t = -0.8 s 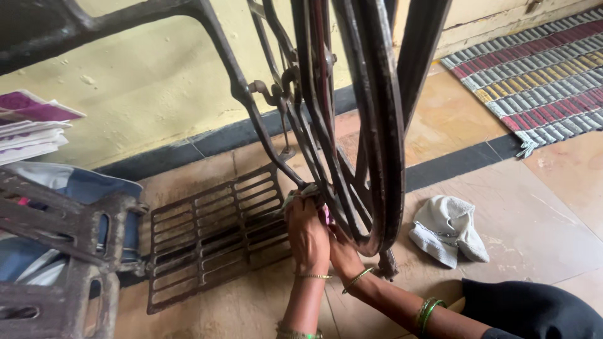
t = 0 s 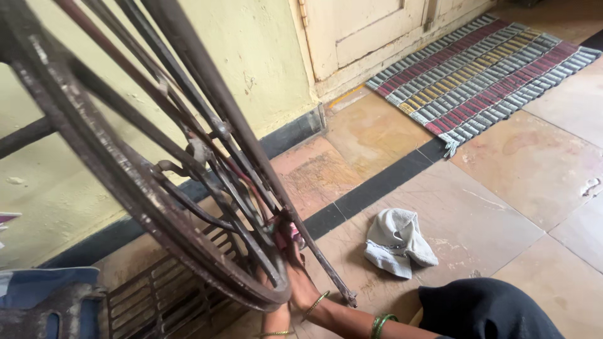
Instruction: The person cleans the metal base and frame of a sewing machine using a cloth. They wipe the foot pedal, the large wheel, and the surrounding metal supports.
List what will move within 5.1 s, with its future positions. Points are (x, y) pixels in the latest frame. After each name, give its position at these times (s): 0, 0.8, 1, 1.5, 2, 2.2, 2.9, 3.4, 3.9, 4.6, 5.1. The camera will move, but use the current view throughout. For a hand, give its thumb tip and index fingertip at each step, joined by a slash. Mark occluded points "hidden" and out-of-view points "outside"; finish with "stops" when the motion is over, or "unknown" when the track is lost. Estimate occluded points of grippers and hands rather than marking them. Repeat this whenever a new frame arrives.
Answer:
pink patterned cloth: (288, 235) (320, 283) (344, 265) (339, 269) (368, 303) (338, 312) (263, 264) (241, 280) (253, 327) (259, 303) (229, 253)
light grey cloth: (399, 242) (399, 242) (387, 243) (594, 226) stops
large metal treadle wheel: (160, 165) (160, 165) (160, 165) (160, 165) (160, 165) (168, 158) (191, 135) (168, 145) (151, 153) (147, 153) (130, 138)
left hand: (285, 246)/(287, 244) (272, 277)/(283, 268) (297, 275)/(300, 263) (307, 240)/(313, 239) (303, 253)/(310, 234) (304, 256)/(304, 238) (122, 191)/(158, 183) (158, 235)/(194, 229) (172, 268)/(211, 228) (173, 271)/(210, 238) (123, 221)/(153, 185)
right hand: (281, 255)/(284, 232) (319, 267)/(325, 252) (350, 229)/(357, 236) (325, 240)/(319, 234) (330, 289)/(326, 261) (321, 290)/(318, 264) (244, 290)/(238, 242) (231, 286)/(231, 265) (256, 303)/(241, 262) (268, 311)/(260, 258) (187, 282)/(182, 241)

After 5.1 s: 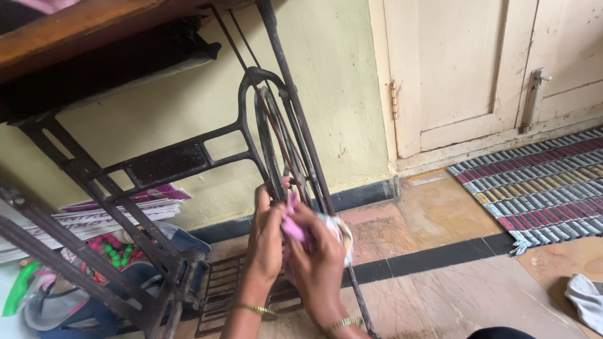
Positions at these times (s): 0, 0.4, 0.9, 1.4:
pink patterned cloth: (313, 232) (306, 246) (298, 246) (298, 247)
large metal treadle wheel: (283, 165) (278, 171) (273, 174) (270, 177)
left hand: (276, 200)/(286, 189) (270, 201)/(288, 194) (264, 221)/(290, 204) (266, 241)/(293, 230)
right hand: (290, 239)/(294, 218) (294, 263)/(289, 230) (298, 270)/(287, 228) (297, 272)/(290, 234)

